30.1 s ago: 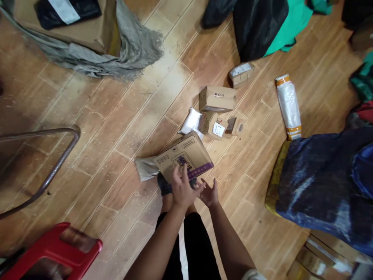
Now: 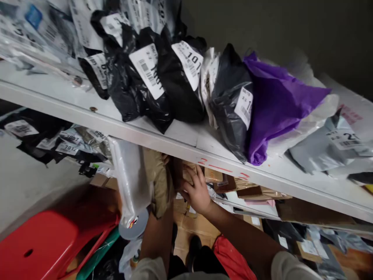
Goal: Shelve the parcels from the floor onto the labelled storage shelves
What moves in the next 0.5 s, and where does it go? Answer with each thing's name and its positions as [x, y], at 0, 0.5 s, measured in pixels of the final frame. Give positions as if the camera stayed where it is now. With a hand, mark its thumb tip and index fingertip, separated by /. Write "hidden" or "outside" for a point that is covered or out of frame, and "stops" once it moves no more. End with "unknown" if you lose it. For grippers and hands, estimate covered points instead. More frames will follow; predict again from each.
right hand: [182, 188]/[180, 182] [182, 172]/[182, 160]

